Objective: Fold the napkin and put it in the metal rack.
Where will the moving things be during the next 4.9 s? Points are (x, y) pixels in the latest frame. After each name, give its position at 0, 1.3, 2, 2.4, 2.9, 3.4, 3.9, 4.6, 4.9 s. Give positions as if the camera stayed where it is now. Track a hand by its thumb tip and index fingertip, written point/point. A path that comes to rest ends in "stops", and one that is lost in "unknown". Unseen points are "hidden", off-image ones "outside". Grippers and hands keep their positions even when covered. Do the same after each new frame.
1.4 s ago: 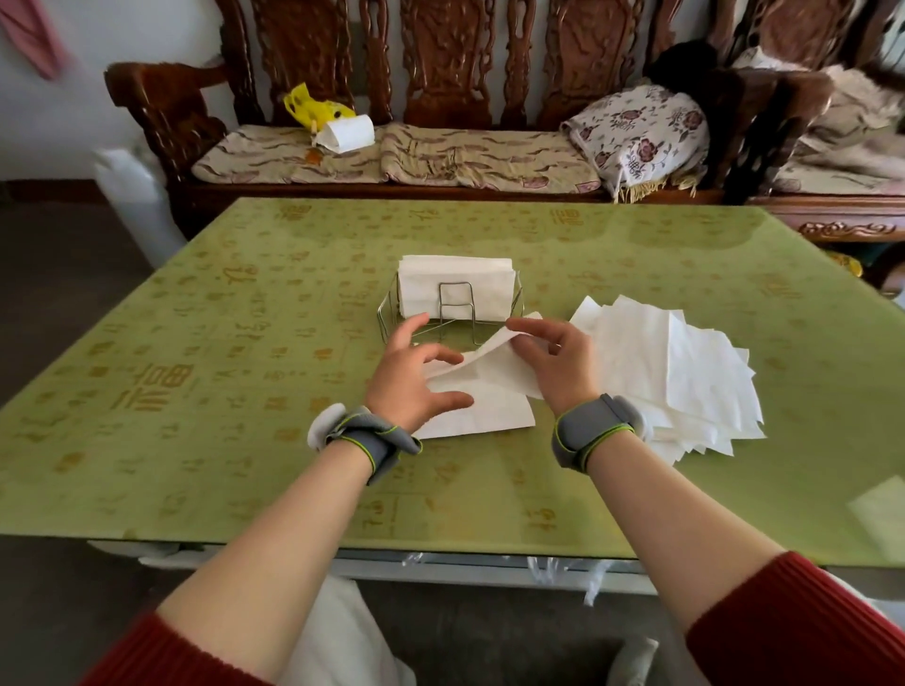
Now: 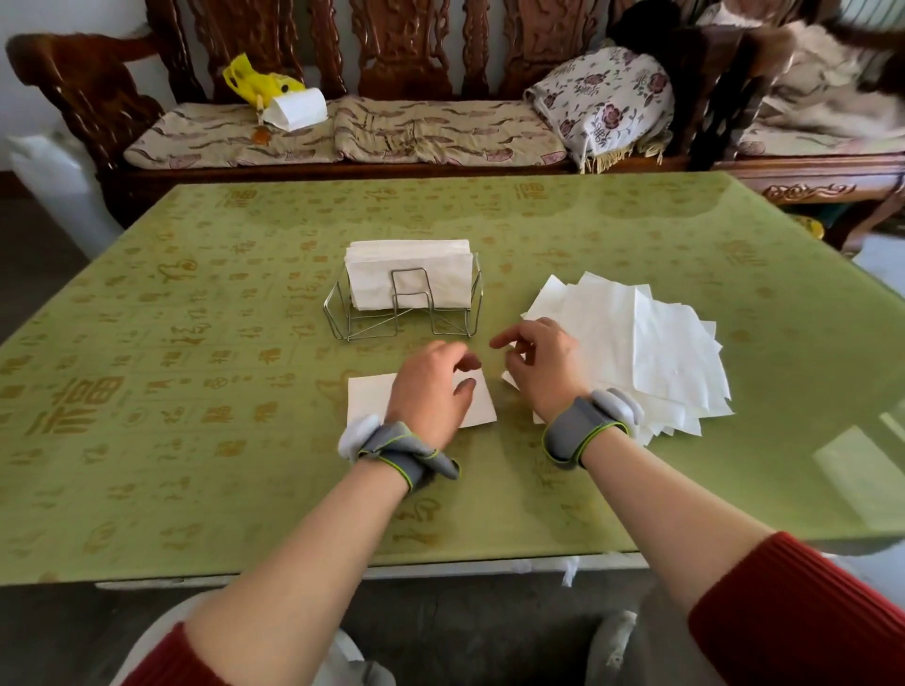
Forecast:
white paper napkin: (601, 337) (511, 359) (485, 355) (455, 351) (422, 400) (418, 396) (444, 401) (428, 421) (428, 421)
white paper napkin: hidden hidden hidden hidden hidden hidden (608, 350) (603, 369) (584, 352)
left hand: (464, 380)/(473, 364) (459, 367)/(468, 313) (451, 352)/(440, 329) (401, 321)/(395, 327) (378, 372)/(375, 360) (372, 371)/(372, 358) (414, 387)/(429, 373) (582, 368)/(594, 366) (569, 357)/(572, 322)
right hand: (516, 356)/(493, 343) (564, 353)/(518, 324) (500, 314)/(493, 303) (532, 307)/(498, 308) (478, 381)/(456, 375) (478, 364)/(472, 340) (496, 371)/(468, 351) (592, 411)/(589, 343) (604, 348)/(586, 343)

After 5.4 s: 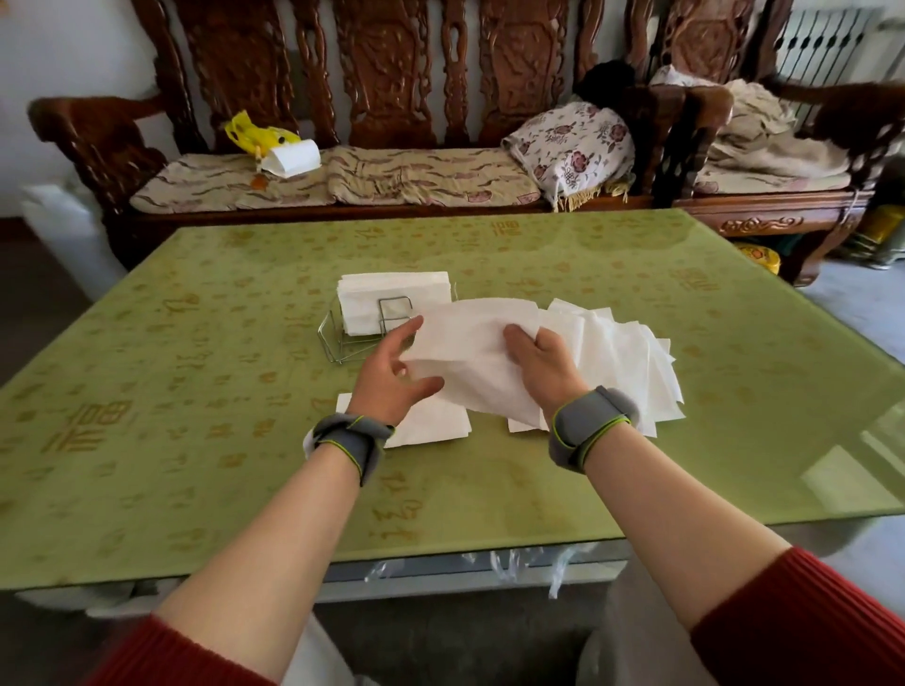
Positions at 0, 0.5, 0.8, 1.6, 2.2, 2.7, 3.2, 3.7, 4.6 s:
white paper napkin: (474, 351) (400, 393) (395, 365) (408, 416) (401, 380) (401, 373) (400, 364) (389, 288) (395, 272)
left hand: (442, 384)/(425, 320) (370, 370)/(371, 361) (354, 348)/(346, 353) (367, 400)/(364, 383) (361, 368)/(363, 360) (368, 382)/(357, 350) (363, 377)/(354, 342) (342, 286)/(344, 283) (354, 276)/(348, 272)
right hand: (507, 327)/(499, 346) (446, 379)/(458, 316) (437, 351)/(429, 336) (450, 382)/(443, 371) (427, 369)/(432, 362) (436, 376)/(427, 352) (436, 373)/(430, 354) (437, 284)/(418, 282) (445, 275)/(442, 276)

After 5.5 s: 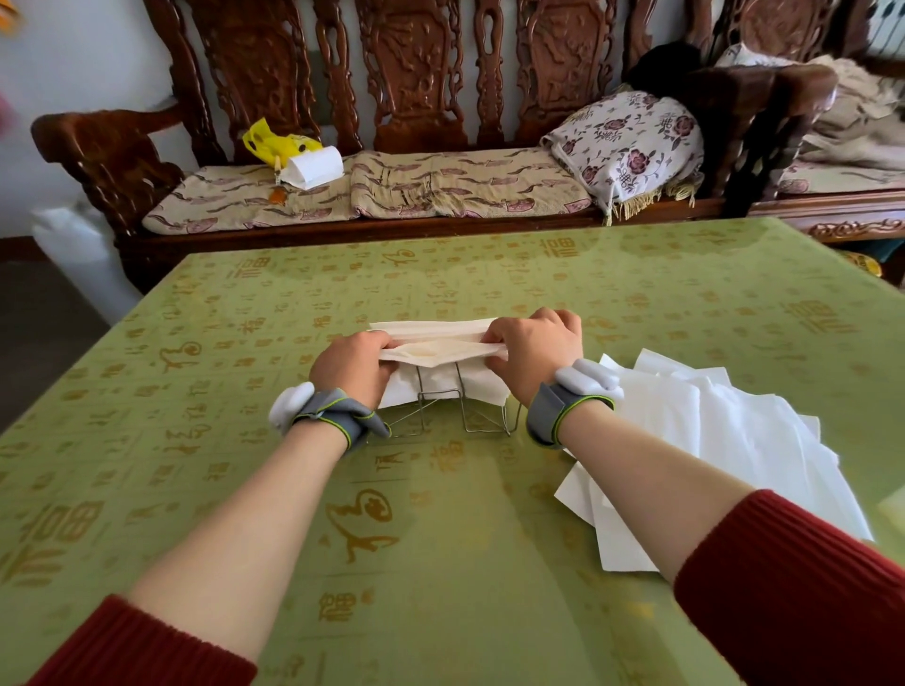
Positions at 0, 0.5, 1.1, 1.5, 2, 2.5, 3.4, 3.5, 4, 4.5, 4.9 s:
white paper napkin: (441, 345) (445, 341) (445, 345) (446, 349) (455, 349) (457, 341) (462, 348) (461, 346) (460, 343) (447, 348) (441, 372)
left hand: (392, 356)/(399, 347) (397, 357)/(398, 352) (411, 364)/(405, 371) (423, 361)/(415, 345) (428, 337)/(421, 337) (441, 331)/(420, 335) (453, 345)/(452, 334) (455, 346)/(453, 333) (455, 339)/(455, 330) (430, 351)/(433, 325) (434, 359)/(437, 312)
right hand: (493, 346)/(486, 337) (488, 359)/(486, 347) (479, 358)/(488, 361) (466, 358)/(468, 360) (487, 344)/(474, 323) (486, 351)/(485, 341) (474, 358)/(475, 353) (471, 364)/(477, 359) (476, 355)/(481, 351) (478, 355)/(474, 347) (490, 379)/(477, 320)

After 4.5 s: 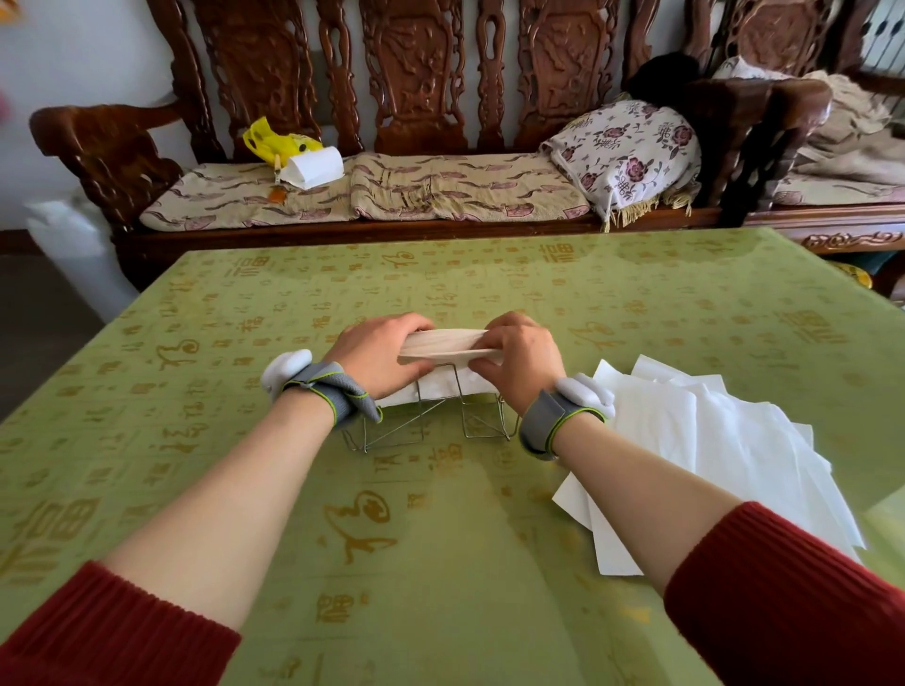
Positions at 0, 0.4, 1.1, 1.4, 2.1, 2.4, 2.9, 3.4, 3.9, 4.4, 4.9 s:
white paper napkin: (447, 351) (439, 375) stops
white paper napkin: hidden (652, 443) (652, 443) (652, 443) (558, 530) (507, 591) (511, 633) (495, 608) (492, 628) (423, 568) (471, 594)
left hand: (430, 354)/(433, 327) (434, 362)/(438, 314) (589, 522)/(589, 452) (563, 505)/(587, 462) (496, 509)/(455, 408) (435, 575)/(462, 562) (426, 599)/(448, 594) (420, 572)/(407, 485) (432, 561)/(449, 552) (362, 474)/(359, 462) (423, 491)/(439, 474)
right hand: (478, 358)/(474, 350) (490, 382)/(478, 324) (611, 528)/(628, 441) (629, 511)/(634, 441) (571, 520)/(538, 517) (571, 580)/(513, 563) (571, 592)/(541, 540) (543, 556)/(568, 452) (499, 577)/(479, 525) (484, 487)/(464, 460) (518, 508)/(467, 476)

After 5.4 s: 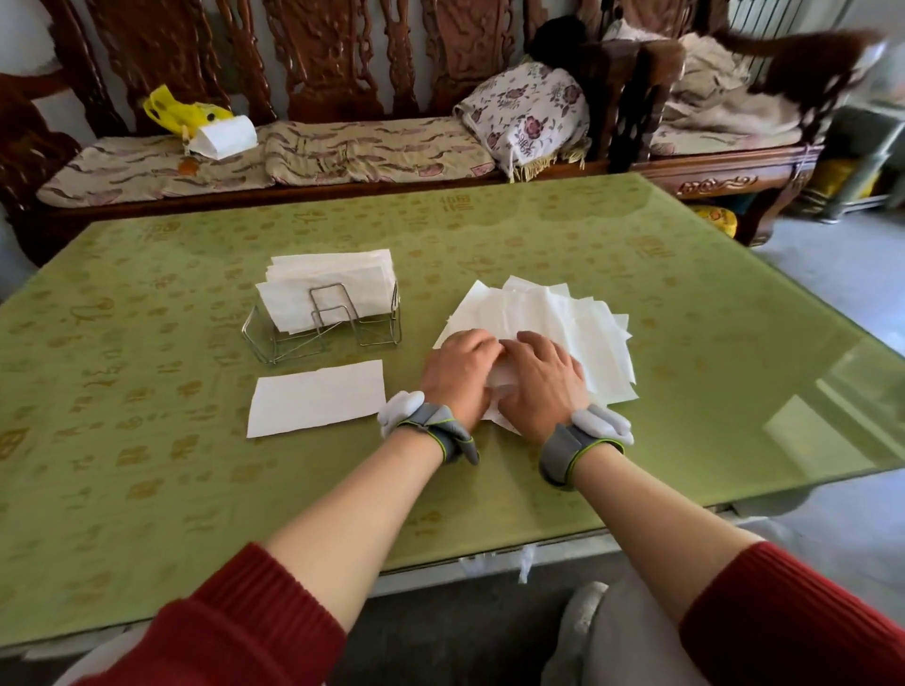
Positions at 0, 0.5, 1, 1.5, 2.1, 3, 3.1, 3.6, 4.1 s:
white paper napkin: (502, 361) (491, 368) (372, 382) (372, 467) (374, 451) (282, 390) (253, 397) (215, 422) (309, 387)
left hand: (482, 389)/(497, 352) (465, 361)/(473, 325) (315, 367)/(328, 356) (341, 495)/(346, 488) (368, 469)/(351, 436) (235, 357)/(222, 356) (198, 369)/(189, 369) (181, 405)/(173, 408) (280, 384)/(273, 389)
right hand: (504, 392)/(500, 338) (514, 340)/(495, 335) (423, 368)/(389, 352) (444, 462)/(417, 465) (422, 419)/(433, 380) (345, 376)/(349, 333) (309, 384)/(311, 338) (270, 406)/(266, 394) (377, 374)/(360, 364)

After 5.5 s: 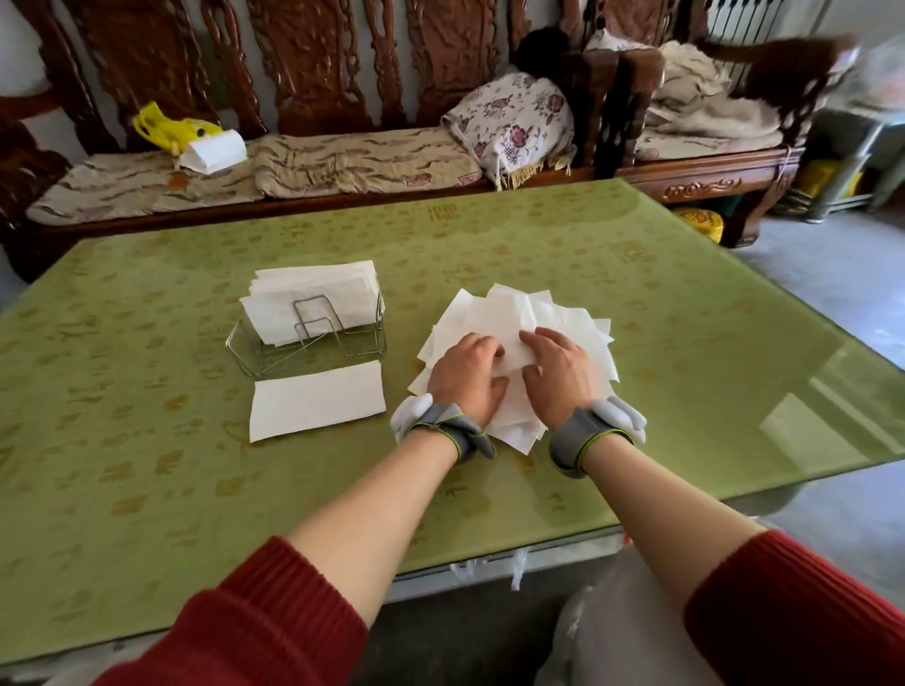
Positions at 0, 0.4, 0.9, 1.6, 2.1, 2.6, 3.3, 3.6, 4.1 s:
white paper napkin: (506, 339) (441, 347) (373, 457) (391, 464) (354, 428) (331, 392) (347, 381) (338, 360) (328, 354)
left hand: (502, 377)/(498, 350) (406, 342)/(409, 311) (317, 495)/(321, 489) (370, 508)/(359, 469) (303, 418)/(299, 412) (276, 384)/(266, 391) (299, 375)/(301, 367) (299, 369)/(271, 341) (297, 374)/(281, 343)
right hand: (533, 359)/(524, 330) (463, 346)/(428, 324) (441, 458)/(409, 460) (418, 453)/(411, 405) (389, 438)/(378, 408) (379, 379)/(366, 374) (377, 374)/(390, 326) (378, 362)/(392, 307) (365, 348)/(349, 329)

